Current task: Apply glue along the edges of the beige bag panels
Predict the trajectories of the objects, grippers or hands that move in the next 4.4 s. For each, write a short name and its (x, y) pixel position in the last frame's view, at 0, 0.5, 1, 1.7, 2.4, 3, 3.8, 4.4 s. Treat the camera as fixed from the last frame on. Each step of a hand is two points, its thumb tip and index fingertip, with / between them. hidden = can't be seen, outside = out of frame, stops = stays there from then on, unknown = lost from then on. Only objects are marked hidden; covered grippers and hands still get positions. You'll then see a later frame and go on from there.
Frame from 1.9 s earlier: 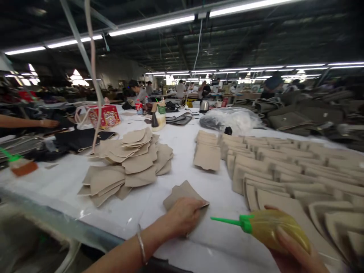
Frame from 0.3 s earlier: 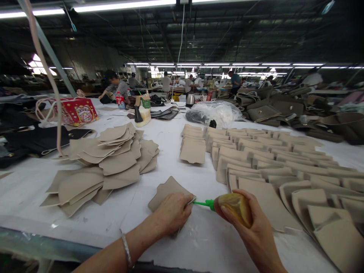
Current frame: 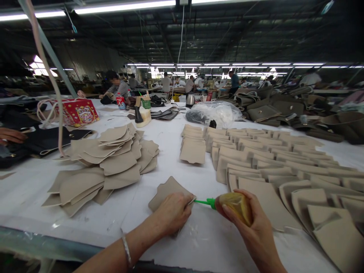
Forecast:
glue squeeze bottle with green nozzle: (233, 207) (233, 208) (232, 207) (228, 217) (227, 228) (229, 220) (232, 213) (232, 215)
left hand: (188, 205)/(192, 208) (189, 205)/(193, 208) (188, 204)/(196, 201) (186, 203)/(196, 196) stops
right hand: (227, 203)/(235, 192) (229, 204)/(237, 193) (229, 205)/(235, 195) (225, 218)/(230, 204) (223, 230)/(228, 211) (224, 220)/(229, 204) (226, 212)/(233, 197) (227, 215)/(233, 201)

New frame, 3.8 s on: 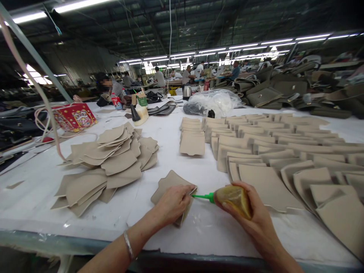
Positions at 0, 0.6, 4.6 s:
glue squeeze bottle with green nozzle: (231, 199) (232, 202) (266, 216)
beige bag panel stack: (173, 193) (173, 193) (194, 162)
left hand: (188, 196)/(197, 188) (187, 195)/(197, 187) (181, 234)/(182, 211)
right hand: (226, 199)/(233, 184) (226, 203)/(233, 188) (276, 214)/(256, 200)

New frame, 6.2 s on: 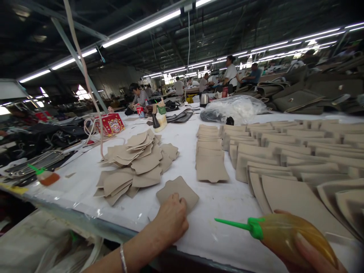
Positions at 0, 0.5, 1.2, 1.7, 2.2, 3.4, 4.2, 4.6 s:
glue squeeze bottle with green nozzle: hidden (286, 235) (246, 213) (223, 199) (225, 197) (225, 198) (223, 209) (223, 211)
left hand: (181, 219)/(183, 211) (181, 216)/(183, 209) (182, 201)/(195, 193) (185, 201)/(196, 193) (186, 200)/(196, 194) (188, 201)/(196, 194) stops

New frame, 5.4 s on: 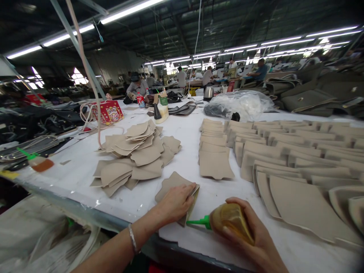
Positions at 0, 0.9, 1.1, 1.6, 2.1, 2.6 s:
glue squeeze bottle with green nozzle: (229, 222) (234, 210) (233, 208) (234, 201) (237, 199) (246, 206)
right hand: (227, 218)/(231, 200) (229, 210)/(234, 194) (228, 206)/(234, 191) (228, 202)/(235, 186) (230, 200)/(236, 184) (247, 198)/(238, 191)

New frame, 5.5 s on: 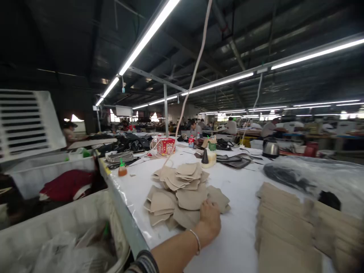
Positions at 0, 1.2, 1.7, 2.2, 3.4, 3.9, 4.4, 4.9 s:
beige bag panel stack: (208, 202) outside (209, 269) outside outside outside outside outside
left hand: (213, 209)/(214, 206) outside outside/(230, 271) outside outside outside outside outside

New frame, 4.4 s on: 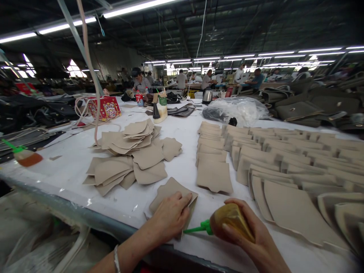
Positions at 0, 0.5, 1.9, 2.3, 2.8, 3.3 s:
glue squeeze bottle with green nozzle: (230, 223) (232, 225) (230, 231) (236, 206) (237, 212) (236, 219)
right hand: (227, 215)/(229, 200) (227, 221)/(230, 205) (228, 229)/(231, 211) (232, 206)/(239, 192) (233, 209)/(238, 196) (233, 214)/(236, 200)

